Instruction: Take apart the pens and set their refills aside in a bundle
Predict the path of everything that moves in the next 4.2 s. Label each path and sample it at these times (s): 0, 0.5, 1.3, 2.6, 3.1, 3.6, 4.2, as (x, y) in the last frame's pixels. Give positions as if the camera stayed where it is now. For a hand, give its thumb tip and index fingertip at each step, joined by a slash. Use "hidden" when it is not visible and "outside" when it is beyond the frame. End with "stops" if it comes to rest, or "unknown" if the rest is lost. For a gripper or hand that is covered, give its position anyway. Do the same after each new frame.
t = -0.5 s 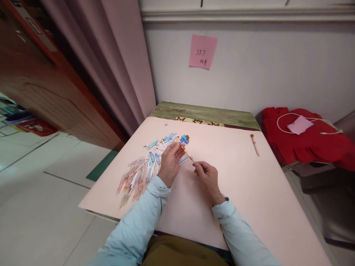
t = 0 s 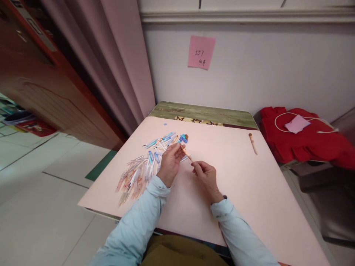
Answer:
beige pen with brown top: (189, 157) (189, 156) (189, 155) (244, 139) (244, 143) stops
beige pen with brown top: (253, 143) (253, 143) (253, 143) (253, 143) (254, 139) (253, 135) (201, 152)
small brown pen cap: (250, 134) (250, 134) (250, 134) (250, 134) (250, 132) (249, 128) (194, 138)
left hand: (180, 144)/(179, 144) (183, 143)/(182, 145) (186, 141)/(184, 142) (206, 177)/(207, 178) (205, 177)/(206, 177) (206, 175)/(206, 177) (188, 132)/(192, 136)
right hand: (194, 164)/(192, 166) (194, 164)/(190, 167) (192, 165)/(191, 164) (249, 145)/(248, 147) (255, 141)/(256, 143) (254, 141)/(253, 143) (201, 156)/(199, 159)

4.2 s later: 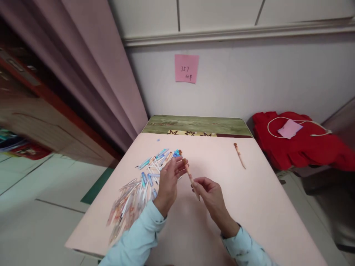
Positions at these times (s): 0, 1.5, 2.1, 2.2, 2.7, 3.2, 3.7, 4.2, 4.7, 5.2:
beige pen with brown top: (192, 180) (176, 177) (187, 182) (189, 182) (184, 182) (172, 179) (175, 189) (177, 196) (177, 196) (174, 202)
small brown pen cap: (185, 161) (182, 168) (193, 160) (194, 160) (185, 161) (168, 164) (174, 168) (177, 169) stops
left hand: (177, 158)/(183, 159) (178, 191)/(180, 190) (183, 186)/(186, 188) (183, 179)/(186, 179) (181, 169)/(185, 171) (174, 171)/(176, 170) (177, 180)/(182, 180) (172, 178)/(177, 178) (171, 180)/(176, 182) (176, 191)/(182, 194)
right hand: (193, 182)/(193, 184) (181, 181)/(180, 179) (191, 181)/(190, 182) (193, 181)/(192, 182) (188, 182)/(187, 183) (184, 185)/(183, 188) (185, 192)/(177, 200) (184, 203)/(180, 208) (185, 204)/(184, 210) (184, 203)/(177, 214)

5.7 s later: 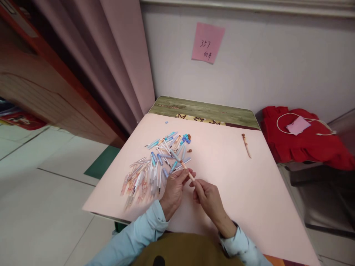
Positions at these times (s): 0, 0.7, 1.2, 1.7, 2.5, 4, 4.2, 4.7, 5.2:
beige pen with brown top: (190, 175) (191, 172) (190, 170) (190, 171) (189, 172) (206, 178) hidden hidden hidden
left hand: (190, 170)/(191, 172) (188, 166)/(191, 167) (188, 164)/(190, 167) (186, 163)/(188, 165) (175, 159)/(177, 160) (158, 163)/(160, 161) (160, 163)/(162, 161) (171, 164)/(173, 161) (174, 164)/(178, 163)
right hand: (193, 181)/(189, 188) (194, 176)/(194, 182) (192, 176)/(195, 180) (192, 174)/(195, 177) (194, 177)/(196, 181) (184, 170)/(185, 173) (187, 170)/(187, 172) (191, 172)/(188, 173) (193, 174)/(190, 174)

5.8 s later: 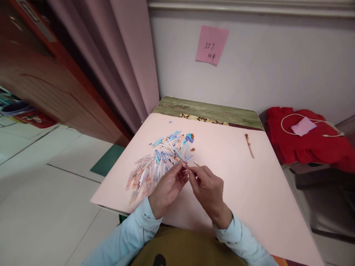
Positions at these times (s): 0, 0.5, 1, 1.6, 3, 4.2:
beige pen with brown top: hidden hidden (203, 168) (192, 170) stops
left hand: (182, 162)/(185, 163) (185, 166)/(188, 168) (170, 157)/(172, 159) (178, 159)/(179, 160) (186, 163)/(187, 165) (185, 162)/(186, 165)
right hand: (191, 170)/(189, 169) (188, 171)/(191, 171) (209, 170)/(210, 168) (199, 176)/(198, 175) (198, 174)/(197, 176) (196, 179)/(199, 175)

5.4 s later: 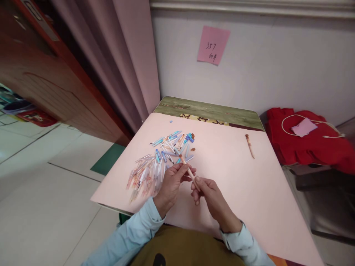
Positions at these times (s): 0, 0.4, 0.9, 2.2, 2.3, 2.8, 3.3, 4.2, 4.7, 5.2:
beige pen with brown top: (190, 172) (192, 172) (191, 173) (210, 162) (210, 162) (209, 164) (206, 171) (201, 176) (200, 175) (197, 176)
small brown pen cap: (193, 149) (193, 149) (193, 149) hidden hidden (200, 152) (191, 159) (192, 165) (192, 162) (220, 151)
left hand: (189, 165)/(191, 169) (192, 167)/(193, 170) (192, 169)/(195, 174) (194, 146)/(195, 147) (194, 146)/(196, 147) (199, 151)/(199, 150) (189, 159)/(190, 157) (191, 163)/(191, 160) (190, 161)/(190, 159) (189, 161)/(188, 158)
right hand: (196, 177)/(191, 190) (195, 180)/(195, 183) (195, 180)/(190, 188) (209, 171)/(206, 172) (209, 171)/(206, 172) (210, 173)/(208, 171) (211, 177)/(208, 176) (208, 180)/(205, 178) (204, 179)/(201, 177) (201, 180)/(201, 179)

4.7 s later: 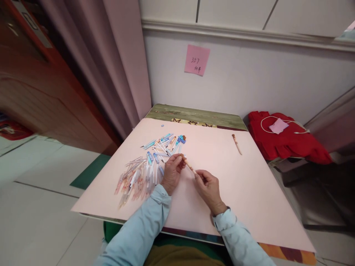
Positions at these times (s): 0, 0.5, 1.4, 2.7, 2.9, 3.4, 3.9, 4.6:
beige pen with brown top: (191, 168) (188, 169) (244, 141) (239, 142) stops
small brown pen cap: (184, 157) (209, 146) (243, 131) (236, 134) stops
left hand: (182, 157)/(182, 156) (181, 158)/(180, 156) (196, 167)/(195, 171) (198, 166)/(198, 171) (198, 167)/(198, 171) (203, 182)/(204, 186) (149, 173)/(148, 175) (143, 157)/(142, 161)
right hand: (196, 175)/(194, 174) (194, 176)/(194, 176) (248, 147)/(247, 149) (242, 145)/(243, 147) (245, 145)/(245, 146) (201, 153)/(198, 154) (195, 159)/(192, 160) (194, 159)/(192, 160)

